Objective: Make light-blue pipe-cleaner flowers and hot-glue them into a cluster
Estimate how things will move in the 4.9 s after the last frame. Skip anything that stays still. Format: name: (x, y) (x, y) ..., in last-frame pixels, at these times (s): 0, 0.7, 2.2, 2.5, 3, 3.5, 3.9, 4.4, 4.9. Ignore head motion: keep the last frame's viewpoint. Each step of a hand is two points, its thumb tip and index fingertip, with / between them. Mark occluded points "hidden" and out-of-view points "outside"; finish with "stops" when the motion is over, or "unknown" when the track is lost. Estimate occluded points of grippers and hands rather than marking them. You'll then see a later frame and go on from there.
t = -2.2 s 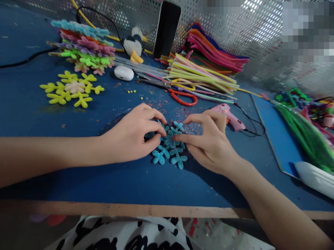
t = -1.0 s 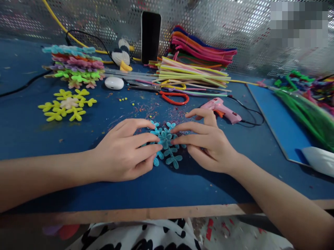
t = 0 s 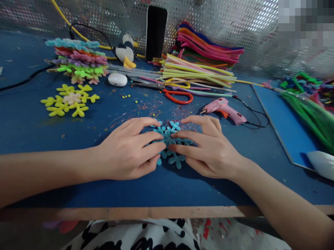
left hand: (155, 153)/(165, 147) (155, 152)/(163, 148) (159, 140)/(158, 139) (159, 140)/(158, 137) (158, 142)/(157, 140) (156, 142)/(157, 141) (160, 150)/(158, 147) (159, 150)/(151, 152) (156, 145)/(158, 142)
right hand: (186, 150)/(171, 150) (188, 145)/(172, 146) (175, 141)/(172, 134) (172, 142)/(168, 134) (178, 139)/(173, 138) (178, 144)/(170, 142) (179, 146)/(170, 142) (179, 145)/(169, 141) (181, 141)/(170, 137)

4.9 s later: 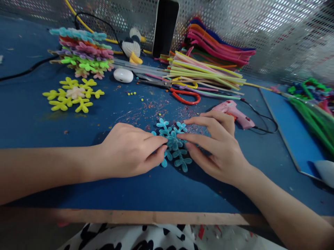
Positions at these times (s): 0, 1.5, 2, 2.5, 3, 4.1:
left hand: (163, 146)/(165, 144) (158, 142)/(170, 145) (162, 148)/(169, 149) (158, 139)/(162, 144) (159, 149)/(171, 148) (158, 146)/(169, 147)
right hand: (189, 144)/(177, 139) (194, 150)/(179, 150) (191, 153)/(177, 152) (192, 148)/(178, 133) (181, 146)/(181, 141) (186, 140)/(181, 141)

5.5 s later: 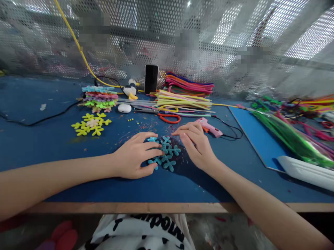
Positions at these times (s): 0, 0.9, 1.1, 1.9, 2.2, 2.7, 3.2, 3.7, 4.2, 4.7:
left hand: (155, 164)/(163, 156) (147, 143)/(155, 145) (150, 154)/(161, 155) (150, 155)/(160, 155) (151, 154)/(159, 154) (150, 156)/(159, 157) (150, 155)/(159, 155) (150, 156)/(159, 156) (149, 154)/(155, 154) (146, 147)/(151, 148)
right hand: (182, 134)/(172, 136) (174, 149)/(160, 151) (173, 150)/(161, 154) (177, 147)/(166, 153) (178, 146)/(168, 154) (174, 148)/(166, 155) (173, 151)/(161, 153) (174, 148)/(162, 148) (177, 150)/(164, 131) (177, 143)/(168, 148)

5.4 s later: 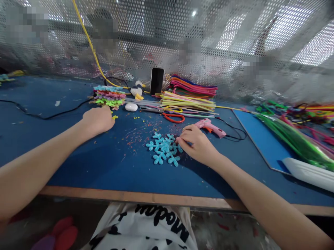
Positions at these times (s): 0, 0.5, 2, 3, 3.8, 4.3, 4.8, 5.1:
yellow pipe-cleaner snowflake: (111, 117) (133, 112) (139, 118) (137, 109) (137, 129) stops
blue snowflake with white center: (109, 88) (109, 88) (109, 88) (109, 88) (109, 88) (113, 91) (137, 102) (164, 114)
left hand: (116, 120)/(108, 117) (128, 111)/(128, 99) (142, 121)/(138, 110) (140, 117)/(141, 116) (100, 86)/(102, 79) (115, 92)/(112, 88) unknown
right hand: (178, 139)/(182, 149) (178, 138)/(181, 148) (179, 138)/(183, 148) (176, 149)/(167, 150) (179, 140)/(170, 138) (179, 140)/(170, 138) (179, 134)/(173, 129) (163, 120)/(162, 116)

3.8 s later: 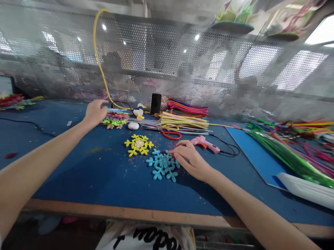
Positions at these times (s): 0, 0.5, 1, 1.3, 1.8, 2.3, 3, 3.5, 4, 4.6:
yellow pipe-cleaner snowflake: (139, 144) (139, 144) (139, 144) (139, 144) (140, 145) (150, 135) (156, 141) (154, 142) (155, 141) (150, 139)
blue snowflake with white center: (117, 110) (118, 113) (139, 123) (160, 133) (170, 137) (158, 145) (159, 146) (156, 146) (158, 147) (153, 144)
left hand: (108, 109)/(109, 104) (119, 113)/(117, 110) unknown
right hand: (175, 156)/(167, 154) (175, 156)/(167, 154) (175, 150)/(170, 146) (160, 138)/(159, 134) (169, 138)/(170, 136) (160, 147)/(162, 143) (159, 149)/(163, 143) (158, 151)/(159, 147) (157, 155)/(163, 147) (161, 147)/(166, 146)

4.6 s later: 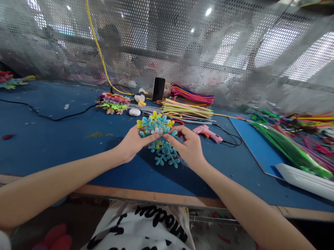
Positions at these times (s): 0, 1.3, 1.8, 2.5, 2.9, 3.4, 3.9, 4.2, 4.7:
yellow pipe-cleaner snowflake: (155, 125) (143, 120) (141, 116) (145, 118) (149, 119) (141, 119) (112, 118) stops
blue snowflake with white center: (157, 131) (175, 120) (184, 118) (179, 118) (170, 119) (150, 123) (111, 123) stops
left hand: (161, 135)/(158, 128) (151, 125)/(147, 123) (143, 125)/(139, 120) (141, 122)/(138, 121) (148, 125)/(148, 119) (148, 125)/(146, 119) (114, 118)/(107, 111) (138, 123)/(137, 124) (156, 145)/(155, 143)
right hand: (165, 135)/(170, 133) (178, 127)/(189, 127) (182, 125)/(193, 120) (179, 125)/(182, 123) (172, 127)/(176, 127) (174, 124)/(171, 126) (172, 140)/(167, 150) (170, 143)/(167, 153) (169, 142)/(165, 141)

